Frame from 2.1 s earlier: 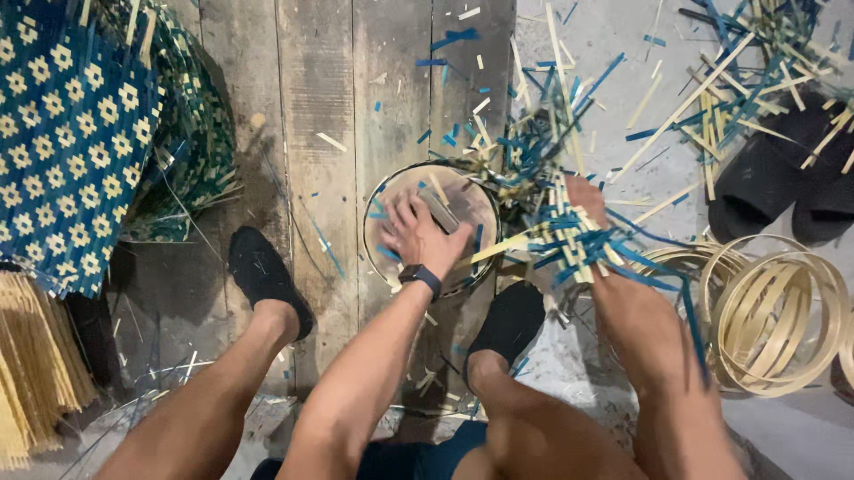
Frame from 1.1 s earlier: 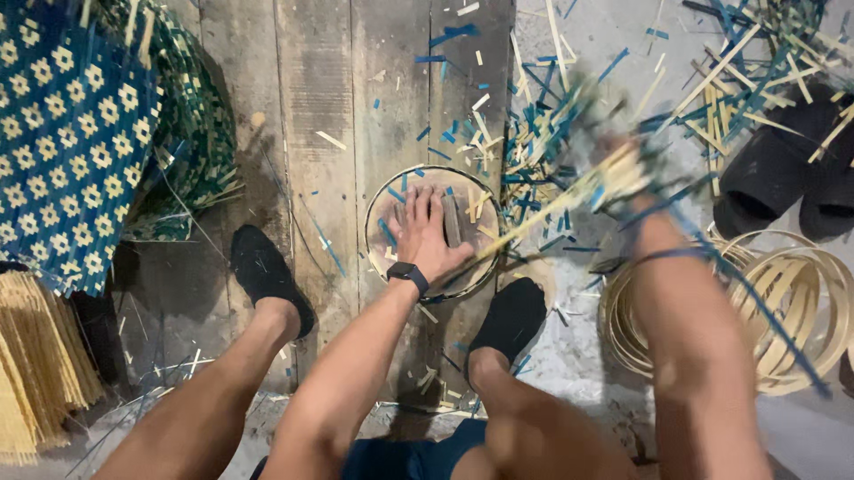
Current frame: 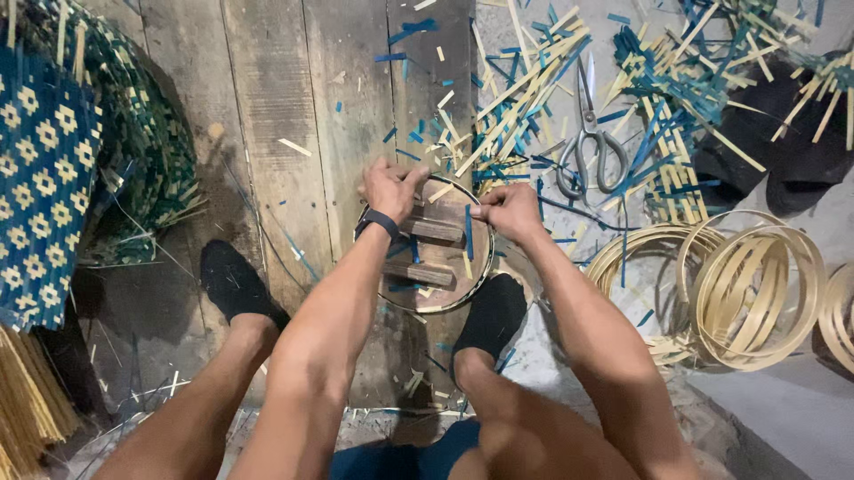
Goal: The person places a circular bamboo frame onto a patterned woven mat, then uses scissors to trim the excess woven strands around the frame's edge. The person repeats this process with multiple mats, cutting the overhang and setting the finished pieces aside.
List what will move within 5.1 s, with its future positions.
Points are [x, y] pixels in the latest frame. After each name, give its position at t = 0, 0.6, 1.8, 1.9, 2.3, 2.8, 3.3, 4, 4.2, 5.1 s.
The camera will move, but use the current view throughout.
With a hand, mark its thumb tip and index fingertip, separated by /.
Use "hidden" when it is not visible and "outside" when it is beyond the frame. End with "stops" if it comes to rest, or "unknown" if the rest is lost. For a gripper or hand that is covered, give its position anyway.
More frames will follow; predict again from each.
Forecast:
round wooden mold with handles: [426, 245] [421, 246] [420, 214] [415, 206] [448, 219] [489, 231] [528, 229] [396, 182] [396, 182] hidden
round blue woven tray: [426, 245] [422, 246] [419, 217] [415, 208] [430, 196] [359, 198] outside outside stops
blue flower-patterned woven mat: [43, 184] [43, 184] [43, 184] [43, 184] [43, 184] [43, 184] [43, 184] [43, 184] outside [396, 179]
left hand: [424, 166]/[412, 172] [329, 146]/[334, 146] [391, 261]/[384, 261] [381, 257]/[364, 248] [396, 250]/[378, 235] [280, 213]/[309, 212] [292, 142]/[309, 139] [154, 182]/[68, 160] [57, 200]/[7, 180] [318, 202]/[309, 193]
right hand: [476, 212]/[482, 207] [478, 227]/[489, 222] [476, 233]/[498, 215] [453, 245]/[503, 190] [423, 274]/[477, 206] [495, 280]/[528, 215] [524, 269]/[564, 215] [470, 231]/[465, 218] [482, 238]/[475, 234] [464, 206]/[462, 191]

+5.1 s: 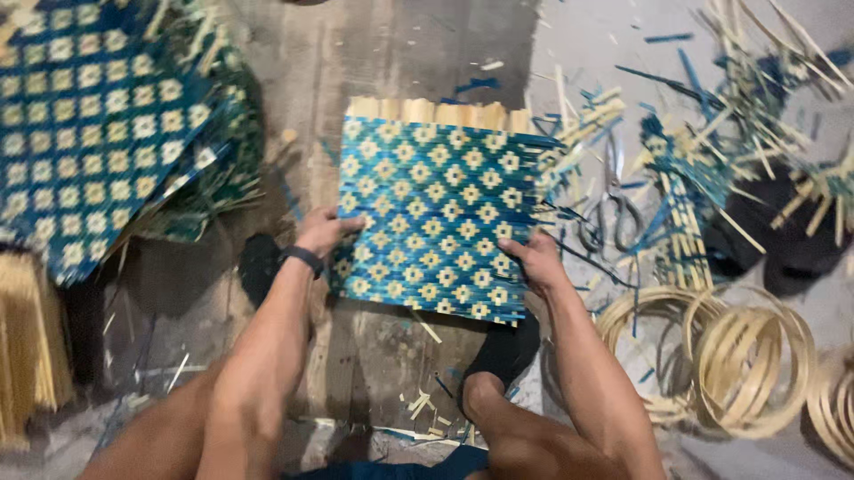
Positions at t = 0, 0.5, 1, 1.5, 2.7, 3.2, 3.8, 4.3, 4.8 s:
blue flower-patterned woven mat: [434, 213] [418, 206] [442, 205] stops
thin bamboo hoop: hidden [782, 352] outside [446, 147] [434, 223] [432, 199] [437, 211] [436, 215] [449, 225]
left hand: [366, 219]/[356, 211] [363, 225]/[349, 225] [413, 200]/[395, 184] [360, 192]/[396, 186] [347, 182]/[352, 199] [367, 192]/[362, 183] [370, 194]/[362, 186] [370, 194]/[365, 185] [418, 167]/[414, 144]
right hand: [503, 243]/[500, 230] [717, 325]/[749, 328] [759, 373]/[769, 363] [539, 283]/[513, 283] [519, 214]/[517, 208] [504, 208]/[508, 188] [506, 214]/[511, 203] [505, 219]/[511, 209] [406, 290]/[422, 235]

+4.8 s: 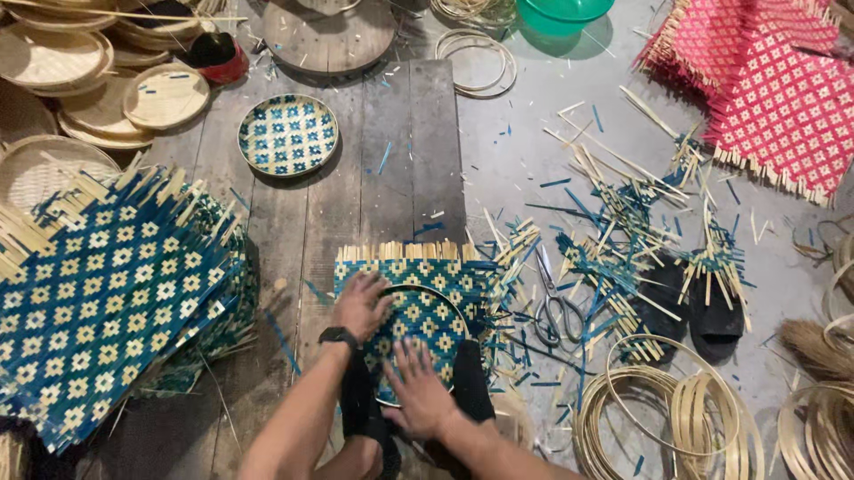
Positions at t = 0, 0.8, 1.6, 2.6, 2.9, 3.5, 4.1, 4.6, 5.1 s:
round wooden mold with handles: hidden hidden hidden hidden hidden hidden hidden [404, 340] [432, 374]
blue flower-patterned woven mat: [411, 324] [410, 330] [409, 324] [409, 344] [411, 347] [404, 353] [404, 341] [426, 324] [449, 368]
left hand: [385, 302]/[380, 285] [395, 284]/[395, 277] [400, 280]/[399, 280] [408, 275]/[395, 287] [408, 279]/[392, 279] [361, 300]/[360, 310] [378, 302]/[366, 305] [404, 386]/[408, 363] [450, 363]/[401, 347]
right hand: [388, 408]/[395, 353] [392, 404]/[384, 362] [419, 282]/[417, 278] [445, 291]/[448, 304] [431, 286]/[439, 287] [369, 287]/[390, 291] [437, 307]/[434, 292] [565, 356]/[571, 355] [559, 373]/[584, 367]

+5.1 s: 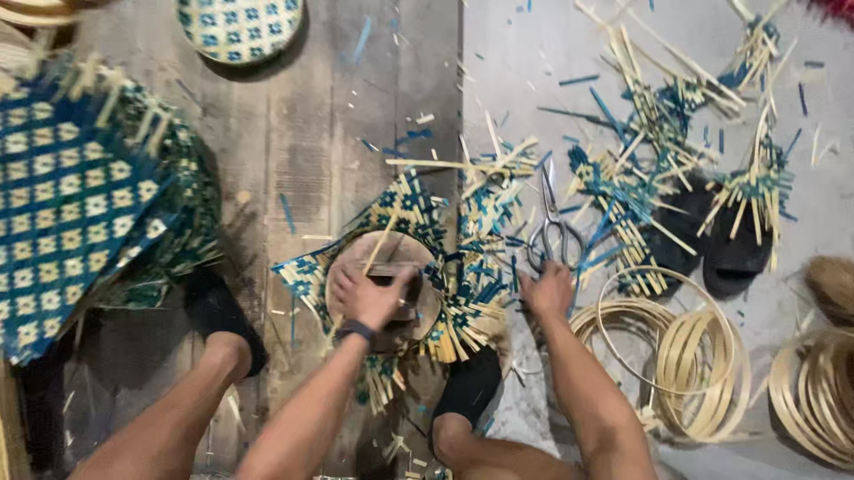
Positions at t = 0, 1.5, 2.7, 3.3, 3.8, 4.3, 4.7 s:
round wooden mold with handles: [383, 287] [372, 276] [377, 287] [375, 295] [374, 292] [374, 298] [371, 301]
metal scissors: [552, 227] [453, 290] [433, 249] [446, 254] [444, 255] [417, 253] [413, 256]
blue flower-patterned woven mat: [400, 280] [379, 283] [374, 297] [361, 295] [360, 287] [356, 289] [352, 291]
left hand: [401, 275]/[348, 262] [405, 292]/[352, 249] [384, 323]/[385, 259] [406, 281]/[353, 253] [408, 293]/[367, 253] [403, 310]/[385, 258] [392, 317]/[396, 268]
right hand: [520, 272]/[546, 264] [461, 306]/[480, 299] [464, 266]/[474, 251] [481, 258]/[482, 249] [461, 265]/[476, 244] [460, 258]/[461, 253] [463, 266]/[461, 251]

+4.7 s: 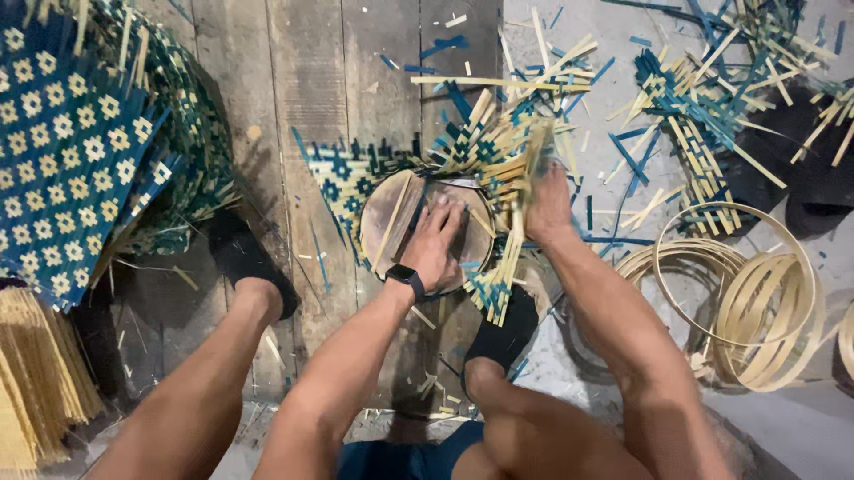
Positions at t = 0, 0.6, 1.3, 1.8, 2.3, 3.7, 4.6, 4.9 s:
metal scissors: [478, 187] [490, 181] [479, 180] [479, 176] [488, 179] hidden [602, 174] [602, 174]
blue flower-patterned woven mat: [407, 220] [419, 203] [426, 209] [428, 213] [423, 218] [419, 215] [452, 230] [460, 226]
bunch of woven mat offcuts: hidden [539, 216] [512, 212] [520, 220] [526, 233] [543, 183] hidden hidden
left hand: [446, 252]/[459, 201] [446, 254]/[446, 219] [461, 210]/[398, 199] [473, 228]/[415, 190] [468, 248]/[427, 189] [448, 233]/[400, 203] [462, 174]/[453, 167] [477, 180]/[467, 172]
right hand: [532, 204]/[533, 188] [578, 176]/[557, 173] [536, 202]/[548, 184] [522, 199]/[542, 184] [514, 198]/[530, 183] unknown

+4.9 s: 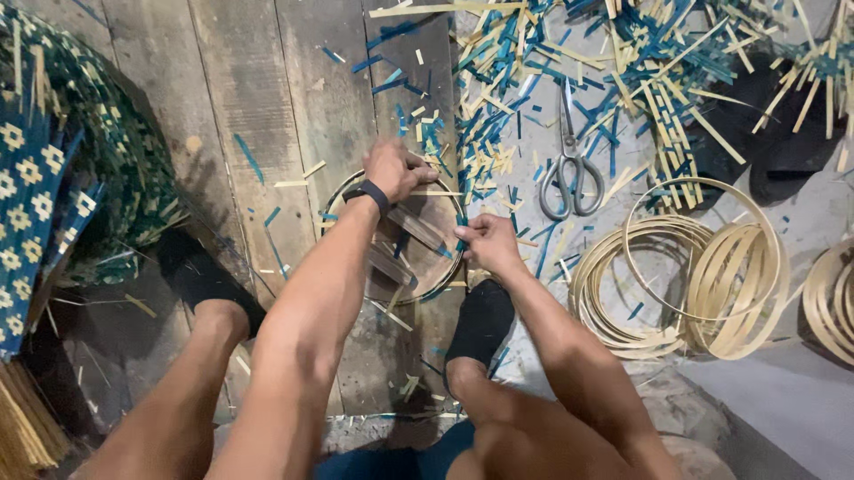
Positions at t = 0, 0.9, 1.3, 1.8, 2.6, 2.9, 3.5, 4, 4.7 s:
round wooden mold with handles: [400, 237] [387, 239] [392, 232] [347, 294] [477, 256] [363, 247] [251, 295] [251, 295] hidden
blue flower-patterned woven mat: [400, 237] [408, 226] [405, 217] [406, 207] outside outside stops
thin bamboo hoop: hidden [408, 226] [405, 217] [408, 210] outside outside stops
blue flower-patterned woven mat: [29, 213] [29, 213] [29, 213] [29, 213] [29, 213] [29, 213] outside [187, 161] [376, 191]
left hand: [433, 174]/[423, 165] [347, 221]/[337, 223] [378, 272]/[374, 274] [377, 275]/[354, 247] [250, 147]/[264, 146] [365, 206]/[365, 201] [23, 216]/outside [298, 260]/[298, 236] [300, 216]/[294, 213]
right hand: [457, 227]/[464, 230] [470, 234]/[473, 234] [464, 241]/[468, 246] [401, 256]/[437, 198] [562, 232]/[525, 188] [481, 209]/[448, 199] [464, 230]/[454, 234] [500, 197]/[465, 198] [452, 210]/[454, 203]

